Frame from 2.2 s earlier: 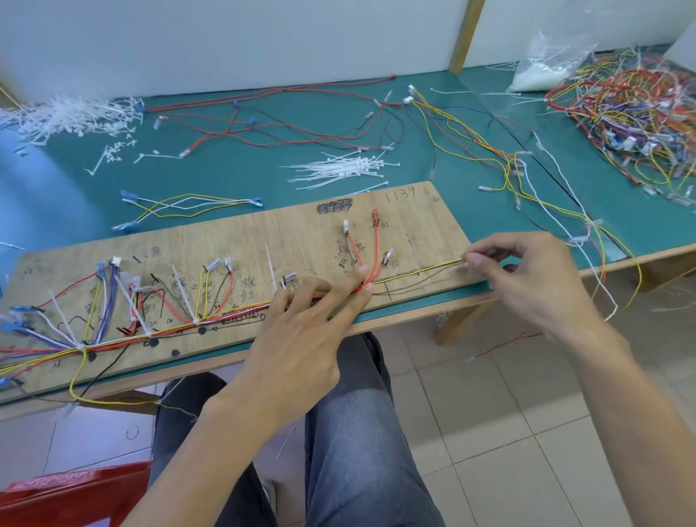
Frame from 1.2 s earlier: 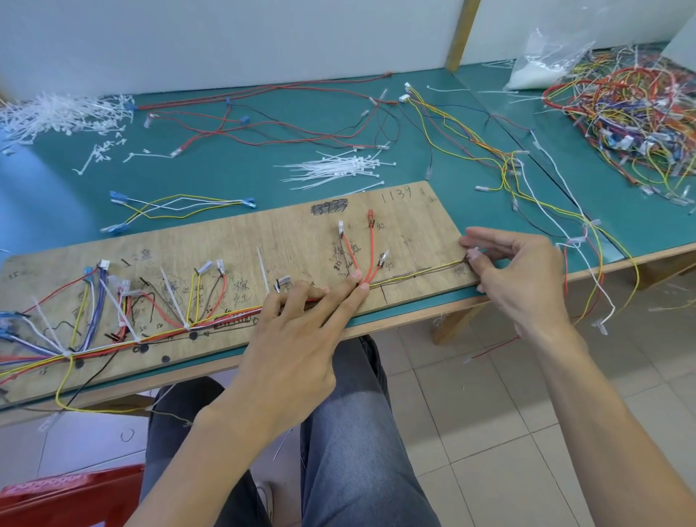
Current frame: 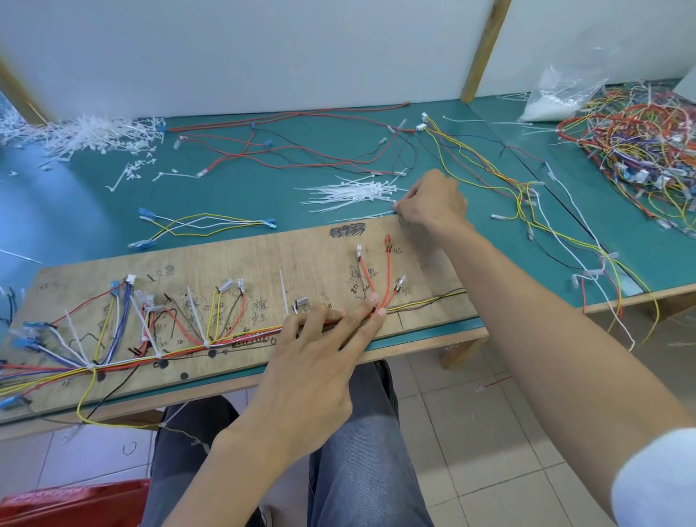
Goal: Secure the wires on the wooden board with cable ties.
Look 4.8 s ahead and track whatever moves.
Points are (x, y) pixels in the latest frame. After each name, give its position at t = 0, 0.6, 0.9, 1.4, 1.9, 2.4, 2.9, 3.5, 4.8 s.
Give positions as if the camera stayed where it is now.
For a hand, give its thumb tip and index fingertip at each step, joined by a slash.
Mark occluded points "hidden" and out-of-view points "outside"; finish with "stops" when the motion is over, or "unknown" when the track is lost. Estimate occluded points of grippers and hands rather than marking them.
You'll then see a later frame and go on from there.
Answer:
white cable tie: (381, 214) (371, 240) (359, 281) (401, 241) (384, 268) (372, 296) (373, 304) (373, 290) (368, 293)
left hand: (340, 373)/(375, 308) (365, 303)/(352, 270) (368, 300)/(369, 317) (361, 322)/(357, 310) (363, 308)/(351, 300) (352, 312)/(350, 303) (371, 344)/(370, 331) (376, 294)/(372, 297) (370, 289)/(373, 292)
right hand: (398, 205)/(408, 202) (399, 208)/(404, 208) (361, 267)/(362, 246) (396, 240)/(394, 252) (390, 255)/(387, 261) (372, 282)/(372, 277) (372, 297)/(368, 285) (376, 297)/(369, 286) (368, 304)/(369, 294)

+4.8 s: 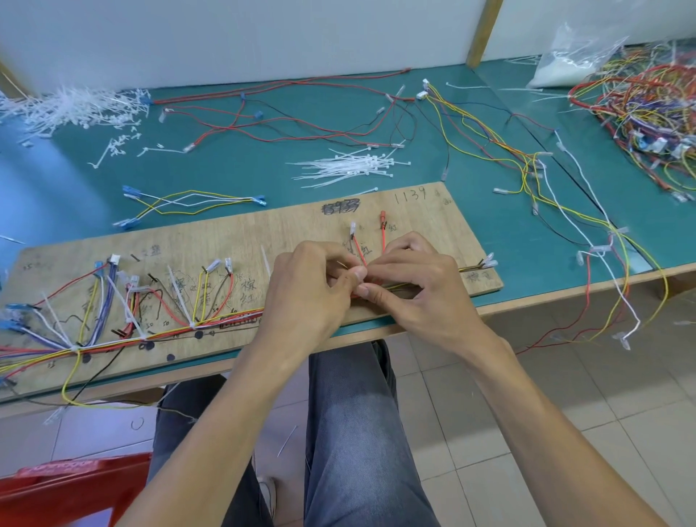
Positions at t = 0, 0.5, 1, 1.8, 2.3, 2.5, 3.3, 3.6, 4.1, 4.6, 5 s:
white cable tie: (360, 272) (363, 276) (365, 272) (364, 264) (363, 265) (359, 265) (358, 258) stops
left hand: (362, 268)/(365, 271) (364, 257)/(364, 267) (365, 254)/(365, 267) (368, 271)/(368, 274) (354, 263)/(364, 269) (362, 260)/(365, 265) (367, 264)/(349, 271) (365, 289)/(352, 284) (352, 291)/(345, 287) (350, 284)/(344, 280) (361, 275)/(347, 279)
right hand: (360, 283)/(361, 274) (364, 275)/(362, 278) (366, 278)/(366, 273) (363, 291)/(367, 287) (365, 292)/(368, 289) (364, 288)/(363, 288) (367, 285)/(369, 265) (429, 288)/(428, 271) (448, 270)/(450, 272) (463, 260)/(452, 267) (418, 276)/(423, 259)

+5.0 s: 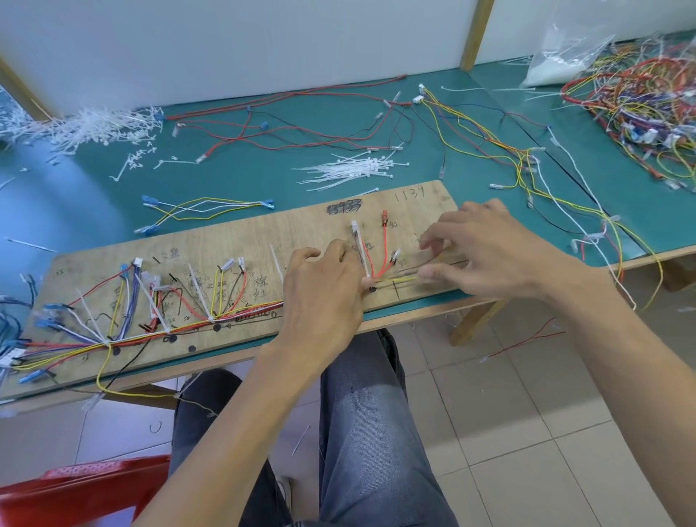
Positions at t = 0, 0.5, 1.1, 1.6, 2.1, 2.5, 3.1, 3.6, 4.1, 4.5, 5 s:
multicolored wire bundle: (216, 319) (214, 319) (215, 319) (217, 318) (229, 319) (224, 309) (215, 314) (259, 308) (302, 296) (280, 277) (269, 270)
white cable tie: (363, 252) (353, 233) (341, 233) (349, 233) (359, 242) (372, 245) (326, 204) (369, 198) (416, 193) (377, 171) (387, 162)
left hand: (364, 268)/(351, 272) (356, 256)/(347, 264) (355, 257)/(348, 268) (348, 277)/(344, 256) (288, 294)/(284, 291) (250, 278)/(249, 272) (204, 321)/(212, 309) (248, 310)/(253, 302) (295, 295)/(290, 287) (269, 274)/(276, 273) (243, 308)/(223, 288)
right hand: (418, 267)/(423, 252) (385, 276)/(374, 256) (396, 228)/(379, 230) (382, 231)/(379, 212) (372, 246)/(372, 198) (373, 245)/(403, 225) (293, 276)/(287, 278) (333, 273)/(328, 276) (372, 262)/(367, 264) (312, 289)/(315, 227) (284, 255)/(277, 231)

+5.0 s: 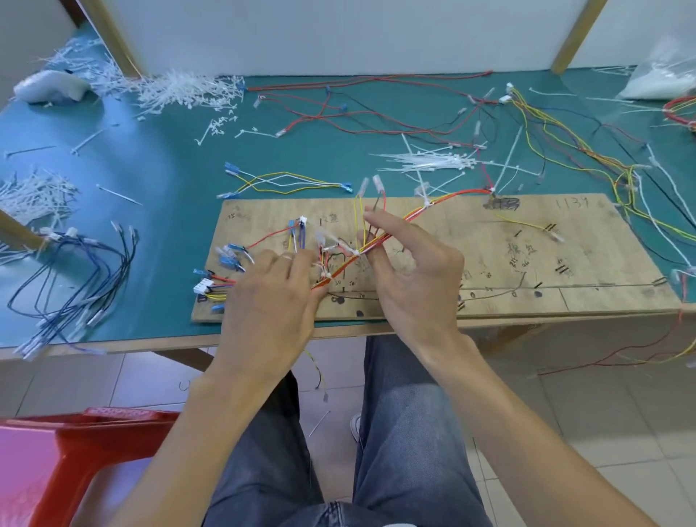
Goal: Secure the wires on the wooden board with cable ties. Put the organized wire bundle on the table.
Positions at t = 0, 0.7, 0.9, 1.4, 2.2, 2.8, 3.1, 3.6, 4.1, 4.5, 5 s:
multicolored wire bundle: (357, 253) (369, 245) (366, 246) (359, 244) (311, 248) (258, 120) (242, 152) (124, 141) (83, 7) (135, 121) (171, 138)
white cable tie: (508, 160) (516, 180) (510, 179) (503, 189) (446, 205) hidden hidden hidden hidden hidden hidden
left hand: (323, 288)/(308, 265) (319, 268)/(313, 237) (307, 294)/(293, 231) (267, 226)/(280, 219) (214, 225)/(226, 215) (209, 183)/(233, 190) (252, 184)/(261, 169) (138, 129)/(151, 134) outside (130, 104)/(142, 117) (161, 148)/(151, 155)
right hand: (376, 240)/(375, 215) (346, 258)/(354, 227) (351, 251)/(352, 219) (343, 250)/(350, 220) (344, 253)/(344, 241) (349, 53)/(326, 79) outside/(223, 2) (258, 169)/(248, 172) (271, 214)/(259, 221) (258, 224)/(252, 230) (258, 229)/(250, 232)

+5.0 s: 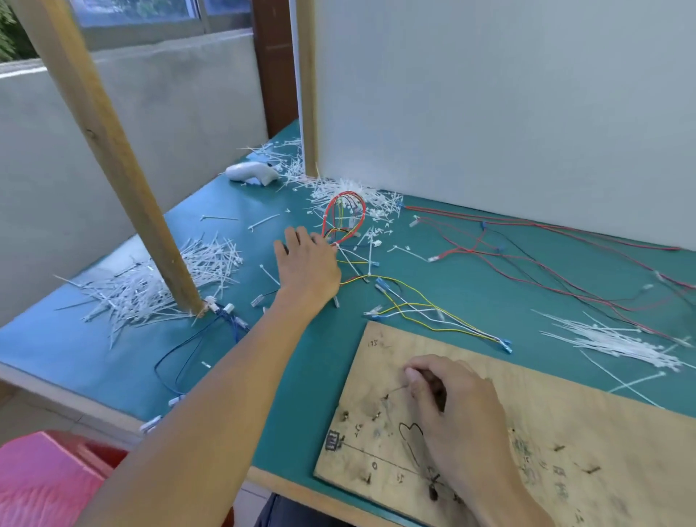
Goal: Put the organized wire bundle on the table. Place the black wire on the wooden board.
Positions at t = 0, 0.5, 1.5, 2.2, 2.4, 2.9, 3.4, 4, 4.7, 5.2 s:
black wire: hidden hidden hidden hidden hidden hidden hidden (265, 370) outside (505, 514)
left hand: (325, 247)/(311, 248) (326, 229)/(308, 224) (301, 240)/(322, 239) (364, 243)/(367, 217) (364, 286)/(372, 267) (273, 408)/(271, 387) (265, 366)/(254, 375) (261, 356)/(270, 344) outside outside
right hand: (409, 372)/(402, 376) (410, 371)/(405, 375) (411, 371)/(403, 372) (411, 368)/(403, 372) (417, 369)/(405, 372) (439, 461)/(434, 445) (429, 476)/(430, 475) (427, 473)/(427, 472) (535, 486)/(538, 490) (511, 438)/(523, 411)

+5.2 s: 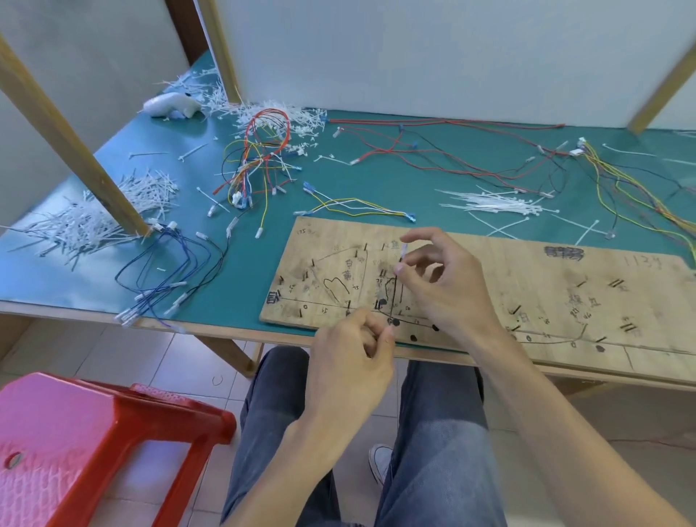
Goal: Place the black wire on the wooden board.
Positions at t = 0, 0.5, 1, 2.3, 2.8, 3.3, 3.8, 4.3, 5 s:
black wire: (391, 310) (382, 311) (377, 321) (381, 321) (381, 322) (381, 321) (379, 321) (376, 316) (376, 316)
blue wire pair with white connector: hidden hidden hidden (173, 259) (184, 253) (203, 246) (136, 100) (333, 295) (351, 267)
left hand: (393, 324)/(388, 340) (384, 326)/(379, 335) (371, 338)/(362, 337) (164, 214)/(171, 221) (204, 214)/(203, 231) (203, 199)/(201, 207) (164, 65)/(161, 77) (373, 242)/(357, 241) (344, 267)/(345, 275)
right hand: (396, 265)/(401, 243) (384, 271)/(381, 243) (375, 282)/(379, 257) (374, 271)/(380, 259) (374, 273)/(379, 261) (374, 272)/(379, 262) (378, 264)/(383, 257) (378, 231)/(368, 236) (366, 226)/(368, 231)

